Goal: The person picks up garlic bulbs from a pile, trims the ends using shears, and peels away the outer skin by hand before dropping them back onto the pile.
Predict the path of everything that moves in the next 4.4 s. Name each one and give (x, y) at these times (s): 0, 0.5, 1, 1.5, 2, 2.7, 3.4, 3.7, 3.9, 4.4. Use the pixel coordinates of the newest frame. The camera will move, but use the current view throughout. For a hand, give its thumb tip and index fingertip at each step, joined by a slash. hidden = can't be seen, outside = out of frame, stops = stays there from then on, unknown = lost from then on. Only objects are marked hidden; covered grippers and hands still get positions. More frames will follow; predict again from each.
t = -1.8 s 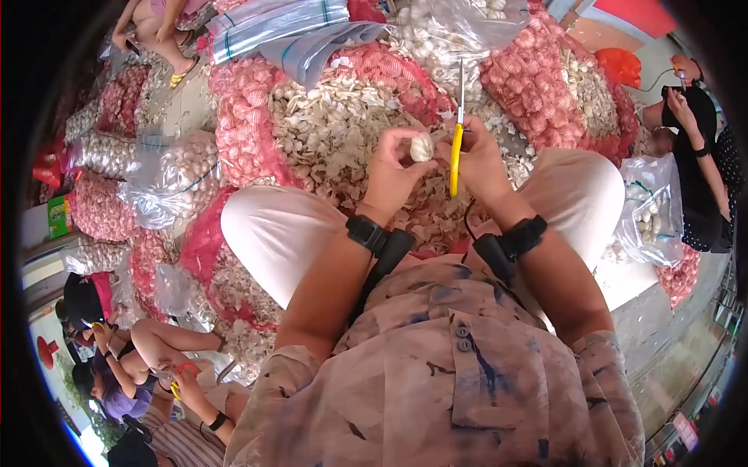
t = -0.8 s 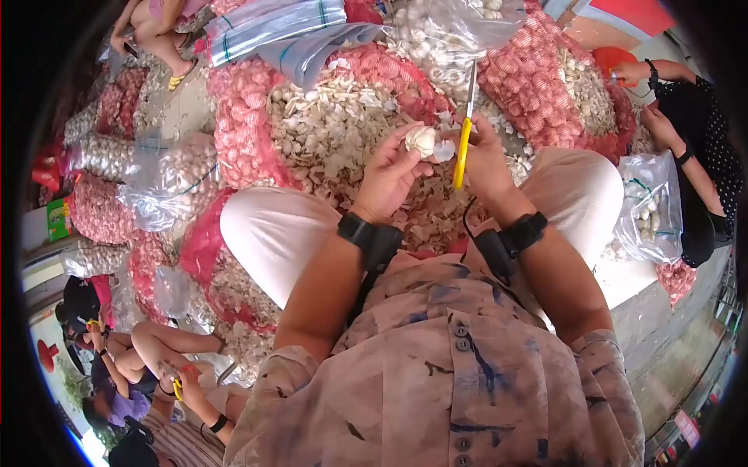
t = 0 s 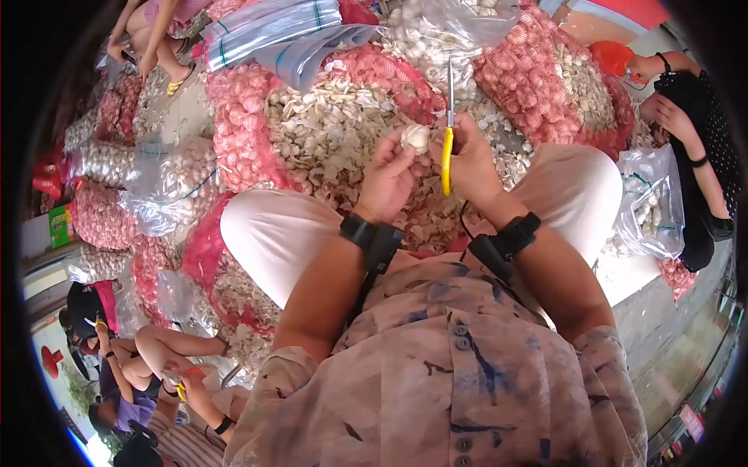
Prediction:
left hand: (406, 146)/(413, 127) (414, 152)/(419, 129) (410, 151)/(415, 130) (418, 161)/(419, 135) (414, 156)/(420, 133) (413, 150)/(424, 130) (425, 162)/(421, 127) stops

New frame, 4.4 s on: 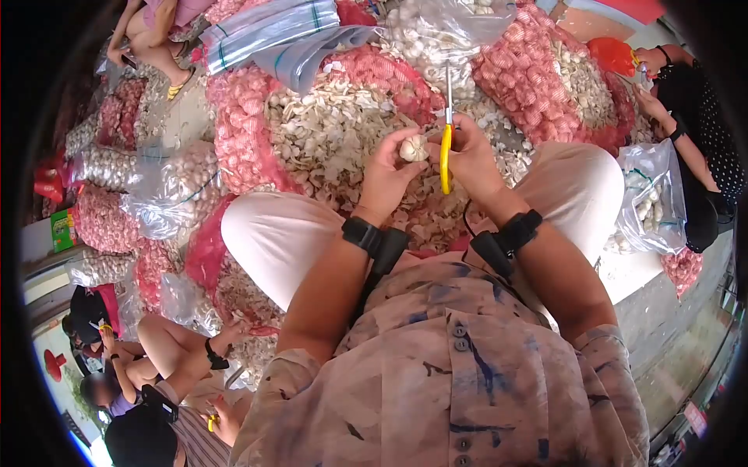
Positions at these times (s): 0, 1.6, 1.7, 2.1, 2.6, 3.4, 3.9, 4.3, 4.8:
yellow and red handled shears: (448, 127) (527, 69) (544, 60) (552, 64) (518, 43) (468, 42) (470, 44) stops
white garlic bulb: (413, 148) (430, 99) (443, 81) outside hidden hidden hidden hidden hidden
left hand: (424, 163)/(417, 130) (453, 98)/(450, 96) (463, 82)/(458, 76) outside (396, 195)/(391, 195) (423, 200)/(427, 180) (435, 177)/(429, 164) (453, 172)/(450, 172) (411, 188)/(404, 186)
right hand: (430, 147)/(437, 127) (510, 73)/(511, 64) (525, 66)/(526, 58) (533, 65)/(532, 59) (502, 41)/(495, 39) (451, 46)/(450, 46) (452, 46)/(452, 44) (452, 54)/(450, 52) (456, 52)/(461, 56)

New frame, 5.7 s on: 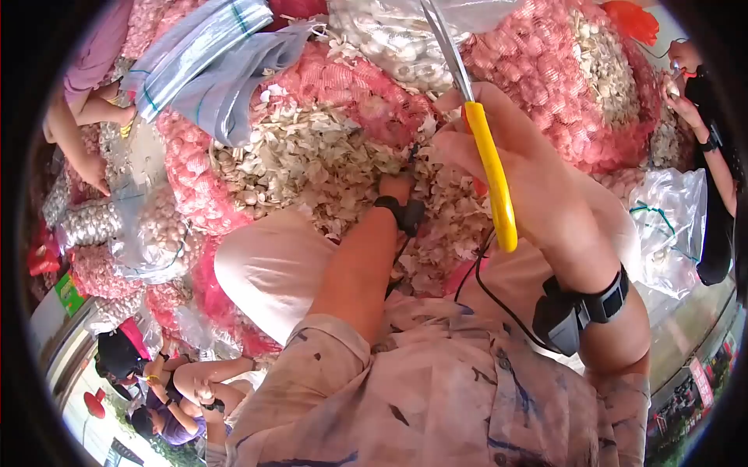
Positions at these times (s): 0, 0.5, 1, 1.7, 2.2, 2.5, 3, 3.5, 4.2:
yellow and red handled shears: (475, 116) (435, 116) (390, 215) (390, 231) (436, 250) (439, 270) (435, 269) (426, 276) (454, 239)
white garlic bulb: hidden hidden (363, 233) (345, 248) (336, 241) (354, 245) (361, 250) (381, 253) (382, 254)
left hand: (410, 178)/(402, 177) (409, 192)/(406, 171) (355, 220)/(374, 223) (368, 279)/(354, 225) (363, 251)/(346, 224) (380, 256)/(358, 226) (391, 264)/(370, 234) (403, 270)/(393, 239) (409, 270)/(382, 234)
right hand: (442, 142)/(442, 110) (415, 140)/(427, 110) (375, 241)/(376, 206) (363, 247)/(360, 222) (431, 263)/(428, 231) (444, 278)/(440, 247) (440, 276)/(431, 250) (427, 286)/(426, 265) (433, 258)/(434, 230)

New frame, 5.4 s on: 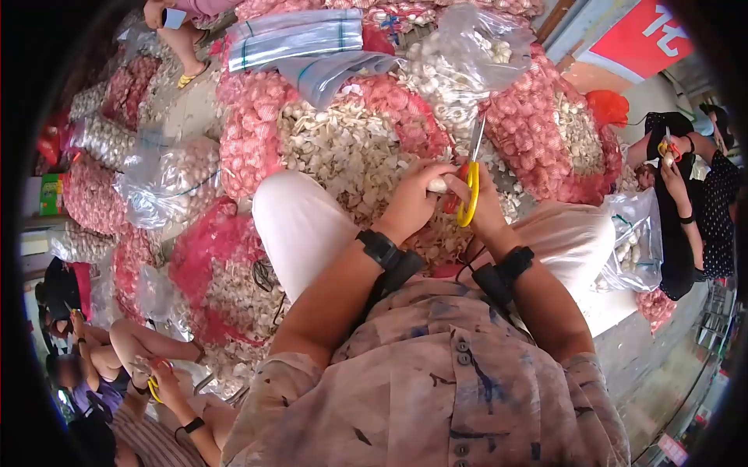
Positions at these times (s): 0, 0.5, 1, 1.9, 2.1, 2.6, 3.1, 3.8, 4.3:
yellow and red handled shears: (472, 168) (466, 165) (456, 164) (458, 178) (484, 164) (462, 170) (464, 170) (478, 166) (454, 183)
left hand: (441, 190)/(449, 166) (440, 188)/(433, 155) (439, 189)/(437, 161) (448, 193)/(447, 170) (447, 191)/(450, 166) (438, 190)/(444, 169) (436, 186)/(446, 168) (435, 175)/(443, 171) (438, 181)/(442, 177)
right hand: (450, 181)/(458, 162) (449, 177)/(458, 157) (444, 185)/(453, 159) (455, 187)/(461, 165) (466, 177)/(478, 159) (448, 188)/(456, 165) (453, 192)/(458, 165) (459, 179)/(471, 157) (449, 190)/(455, 171)

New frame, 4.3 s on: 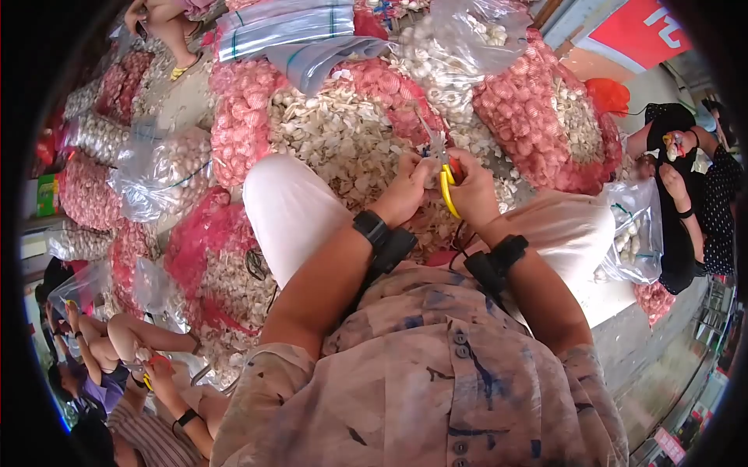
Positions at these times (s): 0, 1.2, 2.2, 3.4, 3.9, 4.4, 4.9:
yellow and red handled shears: (444, 167) (429, 179) (462, 164) (484, 164) (462, 161) (479, 159) (458, 172)
left hand: (428, 166)/(432, 161) (413, 153)/(428, 156) (441, 184)/(447, 164) (439, 173)/(442, 148) (444, 183)/(443, 160) (438, 172)/(438, 154) (440, 186)/(438, 170)
right hand: (439, 174)/(445, 155) (422, 188)/(425, 169) (453, 172)/(461, 156) (470, 172)/(476, 162) (446, 174)/(455, 158) (459, 170)/(473, 156) (450, 179)/(458, 161)

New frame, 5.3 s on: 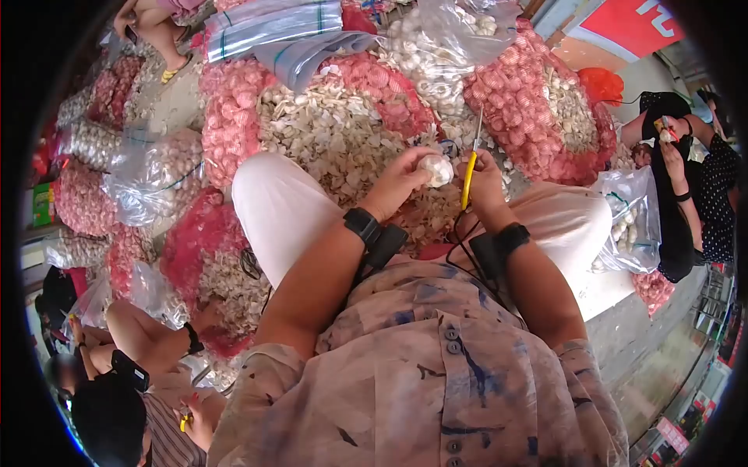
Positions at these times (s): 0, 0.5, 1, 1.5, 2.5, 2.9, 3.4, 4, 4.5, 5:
yellow and red handled shears: (473, 156) (451, 158) (458, 157) (467, 152) (457, 156) (450, 164) (452, 165) (448, 166) (468, 159) (458, 158)
left hand: (433, 173)/(439, 157) (430, 169)/(428, 158) (429, 171)/(430, 160) (427, 171)/(428, 159) (425, 169)/(421, 156) (436, 177)/(429, 165) (435, 185)/(433, 172) stops
right hand: (454, 166)/(462, 152) (439, 172)/(445, 155) (441, 174)/(448, 157) (450, 166)/(459, 151) (442, 170)/(452, 153) (436, 177)/(444, 161) (437, 183)/(440, 160) (436, 182)/(439, 163) (451, 171)/(458, 157) (442, 172)/(448, 155)

